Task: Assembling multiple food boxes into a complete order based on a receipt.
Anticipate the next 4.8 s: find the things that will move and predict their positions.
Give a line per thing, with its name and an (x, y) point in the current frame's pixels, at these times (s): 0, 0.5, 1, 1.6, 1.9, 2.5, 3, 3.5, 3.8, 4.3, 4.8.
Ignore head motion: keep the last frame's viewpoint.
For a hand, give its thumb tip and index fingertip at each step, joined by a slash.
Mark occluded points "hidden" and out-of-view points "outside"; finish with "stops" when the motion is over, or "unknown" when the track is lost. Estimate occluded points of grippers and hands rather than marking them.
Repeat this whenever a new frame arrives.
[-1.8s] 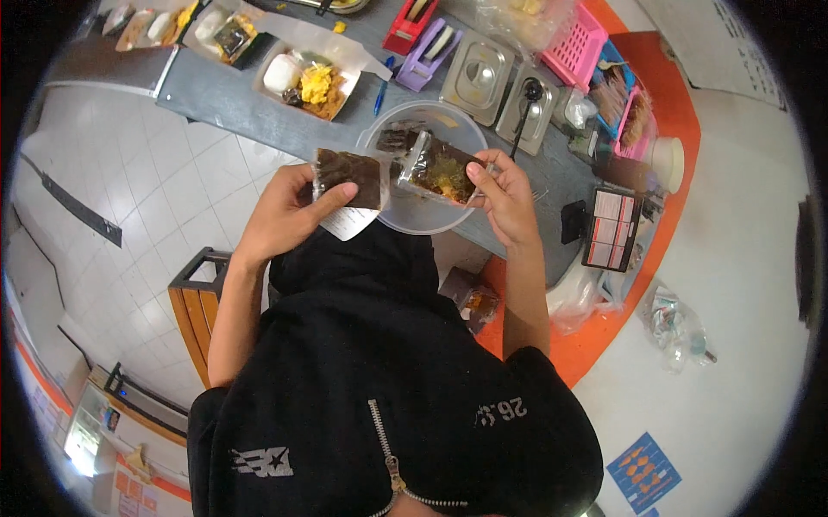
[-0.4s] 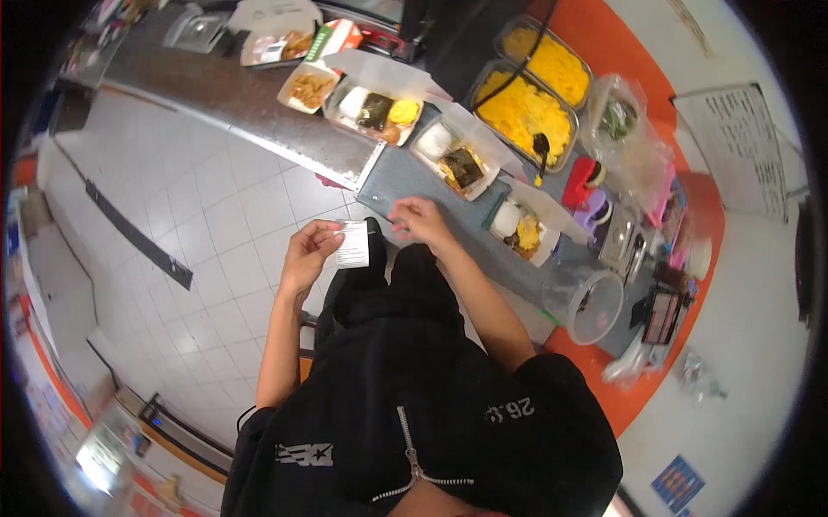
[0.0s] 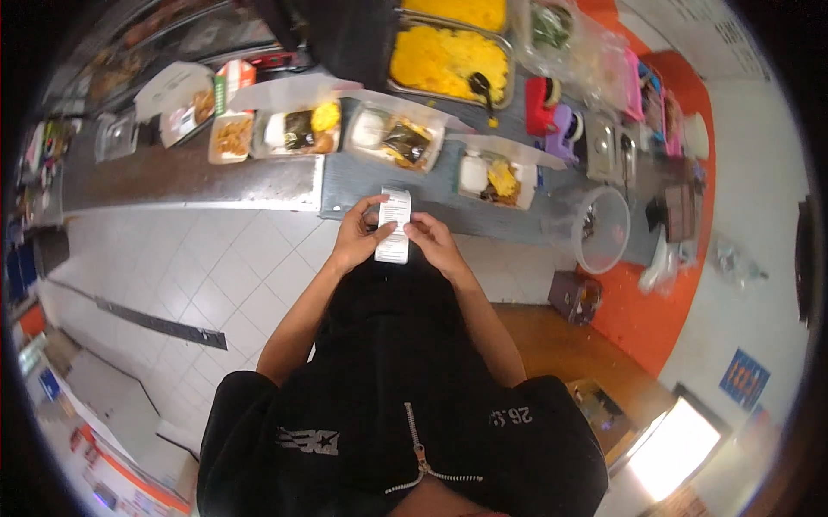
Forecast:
white paper receipt: (393, 226) (388, 199) (392, 197) (392, 198) (396, 195) (396, 194) (396, 190) (396, 191) (397, 192) (401, 194) (403, 197)
blue pen: (541, 173) (541, 173) (524, 189) (494, 217) (429, 214) (426, 209) (424, 220) (446, 202) (427, 198) (409, 197) (405, 201)
left hand: (392, 223)/(387, 200) (389, 209)/(379, 188) (396, 208)/(391, 192) (395, 216)/(383, 187) (400, 218)/(385, 183) (401, 222)/(384, 182) (400, 221)/(382, 169) (400, 222)/(381, 168) (401, 224)/(383, 177) (411, 232)/(389, 186) (405, 221)/(376, 188)
right hand: (405, 228)/(402, 220) (541, 196)/(545, 192) (533, 180)/(541, 178) (482, 234)/(478, 226) (410, 207)/(413, 203) (410, 206)/(413, 199) (410, 219)/(415, 213) (422, 213)/(433, 214) (430, 214)/(442, 221) (415, 209)/(423, 203) (413, 204)/(420, 195)

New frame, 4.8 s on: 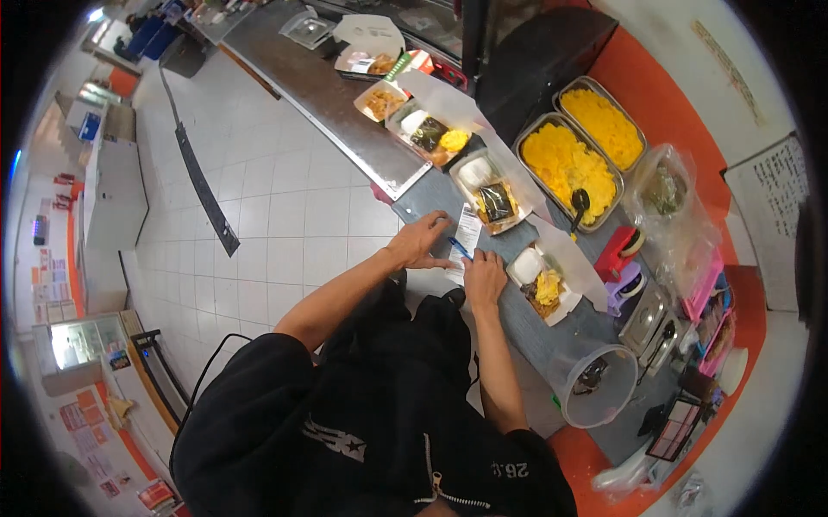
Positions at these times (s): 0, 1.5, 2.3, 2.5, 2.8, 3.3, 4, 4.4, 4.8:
clear round plastic tub of sauce packets: (593, 381) (593, 381) (593, 381) (593, 381) (593, 381) (571, 375) (469, 328) hidden hidden
small carton of fried snacks: (380, 101) (303, 106) (314, 86) stops
left hand: (450, 263)/(449, 221) (287, 113)/(290, 113) (353, 130)/(351, 130) (441, 216)/(440, 216) (509, 254)/(498, 246) (534, 275)/(528, 262) (516, 346)/(532, 336) (508, 358)/(533, 346) (509, 347)/(517, 339)
right hand: (465, 258)/(476, 257) (359, 143)/(368, 141) (422, 245)/(427, 249) (516, 315)/(521, 315) (553, 335)/(560, 340) (550, 419)/(555, 412) (453, 347)/(458, 350) (489, 298)/(497, 305) (474, 351)/(471, 347)

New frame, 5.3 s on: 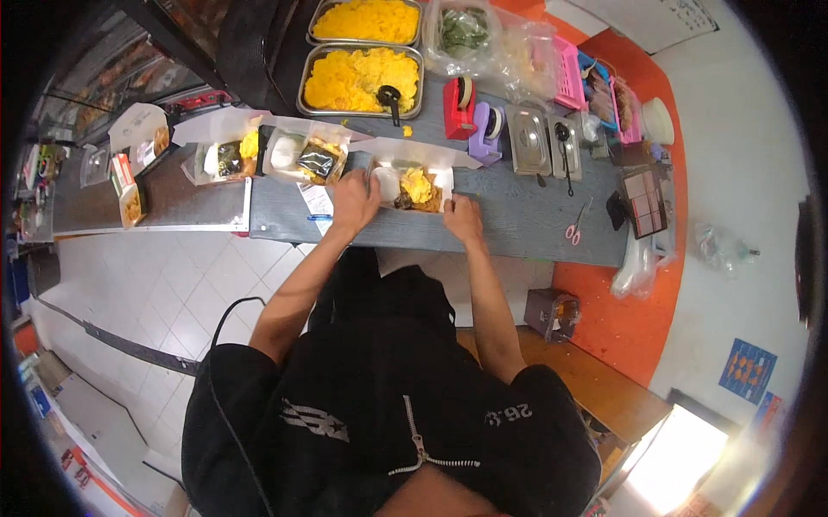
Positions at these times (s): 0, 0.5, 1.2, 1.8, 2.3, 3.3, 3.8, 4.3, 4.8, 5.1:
red meal box with rice and egg: (411, 187) (428, 203) (433, 199) (432, 199) (431, 200) (429, 198) (427, 195) (430, 200) stops
left hand: (373, 178)/(364, 180) (389, 187)/(380, 208) (397, 168)/(379, 160) (409, 165)/(397, 164) (382, 200)/(393, 186) (393, 202)/(381, 190) (395, 198)/(384, 197) (417, 227)/(390, 191) (408, 237)/(409, 186) (406, 229)/(413, 188)
right hand: (447, 200)/(450, 205) (464, 204)/(466, 219) (470, 177)/(476, 160) (449, 172)/(462, 157) (475, 190)/(466, 175) (462, 198)/(465, 182) (455, 193)/(453, 175) (448, 215)/(461, 175) (459, 220)/(433, 178) (461, 224)/(424, 191)

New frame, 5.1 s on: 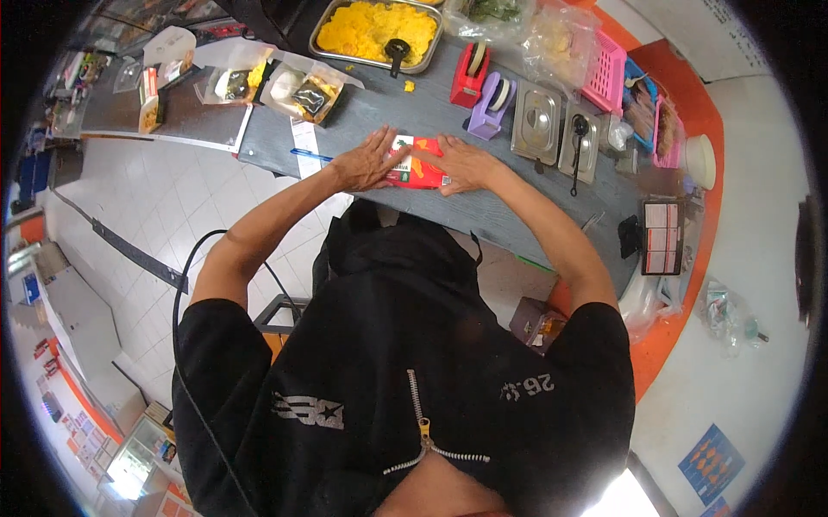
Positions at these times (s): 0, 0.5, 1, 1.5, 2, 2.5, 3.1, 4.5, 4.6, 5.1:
red meal box with rice and egg: (414, 162) (411, 163) (408, 161) (409, 166) (401, 155) (400, 160) (401, 160) (400, 155) (397, 154) (439, 162)
left hand: (389, 185)/(405, 144) (384, 194)/(402, 156) (383, 186)/(404, 158) (389, 199)/(409, 170) (381, 183)/(400, 157) (381, 189)/(400, 170) (387, 190)/(403, 170) (388, 183)/(398, 153) (388, 183)/(397, 150) (316, 174)/(290, 175)
right hand: (446, 194)/(413, 149) (441, 194)/(410, 163) (440, 192)/(410, 165) (430, 200)/(417, 165) (416, 187)/(417, 154) (471, 122)/(503, 132) (489, 131)/(482, 132) (409, 193)/(424, 186) (405, 194)/(419, 166) (403, 178)/(407, 130)

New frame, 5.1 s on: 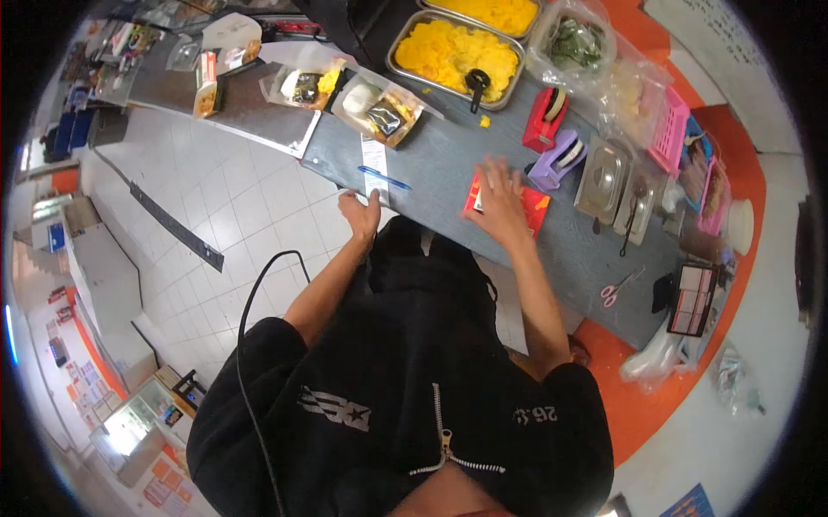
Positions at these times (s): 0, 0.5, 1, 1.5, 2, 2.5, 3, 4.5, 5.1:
white paper receipt: (375, 169) (375, 176) (467, 225) (507, 208) (509, 210) (494, 197) (493, 191) (489, 200) (490, 199)
blue pen: (384, 177) (380, 174) (419, 165) stops
red meal box with rice and egg: (506, 206) (506, 205) (506, 205) (505, 204) (500, 204) (484, 191) (479, 187) stops
left hand: (380, 190)/(352, 187) (371, 200)/(360, 199) (448, 222)/(459, 185) (477, 196)/(483, 178) (478, 225)/(491, 212) (463, 217)/(476, 205) (455, 211)/(466, 196) stops
right hand: (468, 214)/(480, 168) (395, 180)/(395, 172) (502, 193)/(479, 187) (533, 207)/(547, 210) (536, 171)/(558, 179) (512, 193)/(521, 203) (555, 170)/(545, 172) (481, 216)/(494, 230) (561, 172)/(552, 174)

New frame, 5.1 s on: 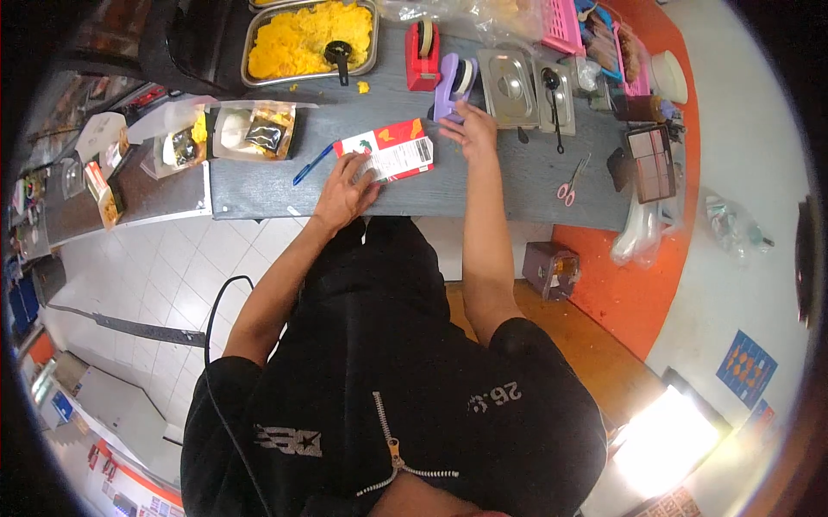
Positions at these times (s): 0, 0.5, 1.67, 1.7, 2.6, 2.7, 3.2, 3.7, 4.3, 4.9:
white paper receipt: (400, 159) (398, 158) (478, 174) stops
blue pen: (313, 164) (313, 164) (313, 164) (313, 164) (313, 164) (313, 164) (273, 171) (237, 163) stops
red meal box with rice and egg: (384, 151) (383, 152) (481, 163) stops
meal box with rice, egg and sauce packet: (254, 132) (254, 132) (254, 132) (254, 132) (357, 123) (362, 132) (365, 140) (361, 140) (337, 148) (342, 147)
left hand: (373, 187)/(373, 173) (374, 186)/(372, 173) (272, 178)/(258, 175) (258, 174)/(246, 172) (314, 127)/(312, 127) (319, 135)/(317, 136) (268, 187)/(267, 175) (312, 139)/(309, 137) (286, 129)/(265, 119) (319, 119)/(304, 112)
right hand: (461, 99)/(453, 105) (463, 131)/(462, 130) (359, 169)/(365, 142) (333, 160)/(343, 144) (410, 138)/(414, 143) (409, 145)/(415, 154) (407, 156)/(413, 162) (406, 149)/(411, 144) (397, 107)/(410, 89) (374, 113)/(384, 101)

